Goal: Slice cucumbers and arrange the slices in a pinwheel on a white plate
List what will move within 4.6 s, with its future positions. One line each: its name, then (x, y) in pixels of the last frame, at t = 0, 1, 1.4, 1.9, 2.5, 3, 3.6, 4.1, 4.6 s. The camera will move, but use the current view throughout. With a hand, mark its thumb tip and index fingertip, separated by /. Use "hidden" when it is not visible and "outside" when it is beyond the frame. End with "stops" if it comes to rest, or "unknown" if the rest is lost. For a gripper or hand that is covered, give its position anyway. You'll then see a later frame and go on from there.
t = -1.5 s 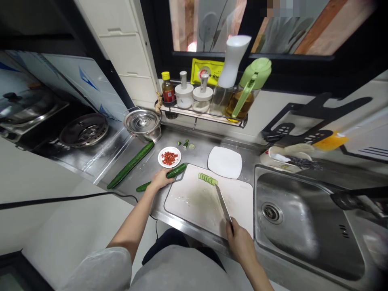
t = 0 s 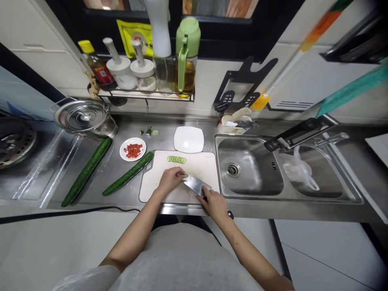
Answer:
kitchen knife: (196, 187) (209, 167) (209, 173) (183, 187) (179, 187) (179, 187) (180, 188) (184, 190) (193, 189)
cucumber slice: (185, 175) (182, 171) (169, 179) (167, 179) (167, 180) (168, 179) (168, 179) (169, 179) (155, 182)
left hand: (184, 176)/(183, 176) (182, 171)/(180, 170) (167, 178)/(166, 177) (162, 179)/(163, 176) (162, 178)/(165, 177) (162, 178)/(166, 176) (161, 178)/(165, 177) (164, 180)/(166, 178) (151, 183)/(151, 180)
right hand: (200, 197)/(203, 187) (208, 180)/(212, 176) (216, 183)/(217, 182) (192, 193)/(194, 193) (190, 194)/(190, 194) (192, 194)/(190, 194) (194, 196)/(191, 195) (200, 199)/(197, 198) (201, 197)/(202, 199)

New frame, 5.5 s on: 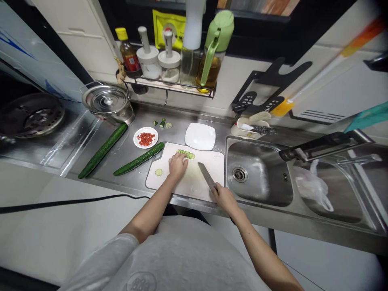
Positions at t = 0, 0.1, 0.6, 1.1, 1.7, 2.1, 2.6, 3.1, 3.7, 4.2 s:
kitchen knife: (207, 178) (209, 177) (212, 179) (212, 180) (199, 181) (187, 179) stops
left hand: (186, 159)/(187, 155) (191, 156)/(191, 152) (192, 155)/(194, 155) (192, 156)/(193, 156) (174, 169)/(176, 166) (169, 167)/(172, 164) (170, 167)/(172, 165) stops
right hand: (213, 187)/(215, 189) (215, 188)/(215, 190) (217, 190)/(218, 192) (217, 191)/(218, 192) (207, 192)/(207, 194) (196, 188)/(197, 189) (194, 187)/(194, 189) (194, 188)/(194, 188) (194, 188)/(193, 188) (197, 190)/(193, 188)

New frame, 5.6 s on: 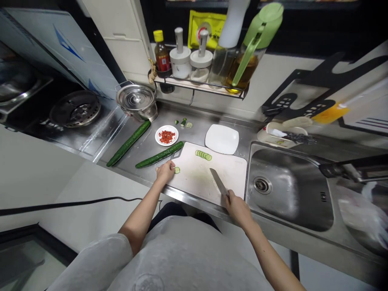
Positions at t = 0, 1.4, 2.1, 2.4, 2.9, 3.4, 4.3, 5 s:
kitchen knife: (219, 184) (220, 186) (207, 185) (206, 184) (206, 183) (206, 185) (211, 191) (212, 190)
cucumber slice: hidden (198, 172) (196, 173) (195, 173) (195, 174) (195, 173) (197, 174) (179, 171)
left hand: (174, 169)/(174, 167) (195, 169)/(198, 168) (192, 170)/(195, 169) (192, 170)/(195, 169) (192, 169)/(195, 170) (192, 169)/(196, 170) (194, 173)/(195, 170) (177, 170)/(176, 168)
right hand: (225, 195)/(227, 195) (228, 199)/(228, 199) (216, 194)/(215, 195) (215, 195)/(215, 196) (216, 195)/(215, 195) (218, 198)/(213, 195) (225, 207)/(221, 204) (222, 200)/(223, 200)

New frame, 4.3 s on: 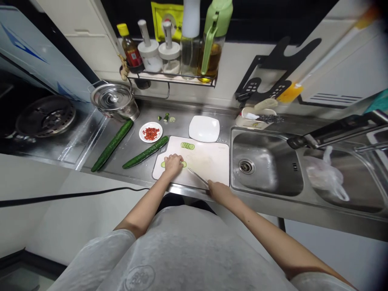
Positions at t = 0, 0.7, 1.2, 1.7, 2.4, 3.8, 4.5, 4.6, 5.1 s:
kitchen knife: (199, 177) (200, 176) (199, 176) (206, 168) (213, 168) (195, 171) stops
cucumber slice: (184, 164) (167, 164) (164, 164) stops
left hand: (181, 164)/(182, 161) (165, 163)/(164, 162) (161, 163)/(162, 161) (180, 153)/(180, 151) (192, 147)/(193, 146) (179, 162)/(182, 161) stops
right hand: (212, 189)/(209, 187) (209, 184)/(210, 183) (207, 183)/(209, 182) (214, 178)/(215, 179) (219, 178)/(219, 178) (204, 179)/(205, 180) (203, 179)/(203, 180) stops

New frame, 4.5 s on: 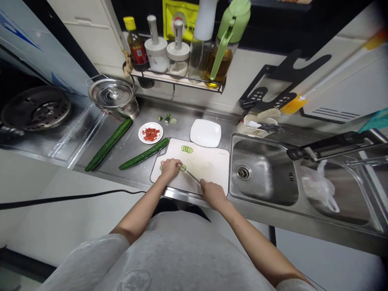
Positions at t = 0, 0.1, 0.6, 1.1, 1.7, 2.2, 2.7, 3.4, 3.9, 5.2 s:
kitchen knife: (193, 176) (193, 176) (193, 176) (195, 178) (199, 182) (207, 181) (205, 179) (207, 178) (212, 177) (203, 179)
cucumber slice: (183, 167) (183, 168) (183, 167) (182, 168) (184, 168) (184, 167) (167, 167) (164, 167) stops
left hand: (178, 165)/(182, 165) (178, 165)/(182, 165) (178, 165)/(182, 165) (178, 166)/(182, 165) (182, 167)/(180, 166) (183, 167)/(182, 165) (165, 167)/(166, 166) (163, 164)/(162, 160) (184, 154)/(184, 151) (181, 166)/(184, 163)
right hand: (203, 186)/(203, 186) (203, 186)/(202, 186) (205, 186)/(201, 184) (206, 189)/(203, 186) (211, 194)/(208, 192) (213, 191)/(213, 192) (211, 190)/(211, 191) (213, 189)/(213, 188) (218, 189)/(218, 187) (211, 188)/(211, 189)

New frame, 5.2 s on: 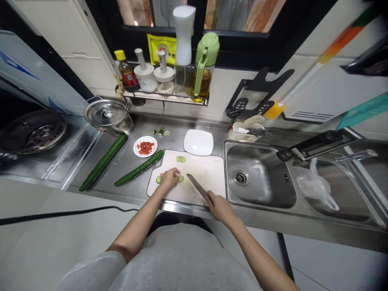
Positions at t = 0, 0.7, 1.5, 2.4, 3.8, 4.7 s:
kitchen knife: (199, 188) (191, 187) (191, 188) (190, 188) (207, 188) (206, 186)
cucumber slice: (181, 178) (180, 179) (180, 178) (180, 179) (176, 177) (159, 178)
left hand: (176, 176)/(179, 174) (175, 176)/(177, 173) (175, 176)/(180, 175) (175, 175)/(180, 176) (175, 177)/(175, 176) (156, 178)/(155, 177)
right hand: (207, 197)/(208, 198) (200, 196)/(201, 197) (201, 197)/(199, 197) (203, 199)/(199, 196) (213, 196)/(212, 198) (211, 194)/(210, 194)

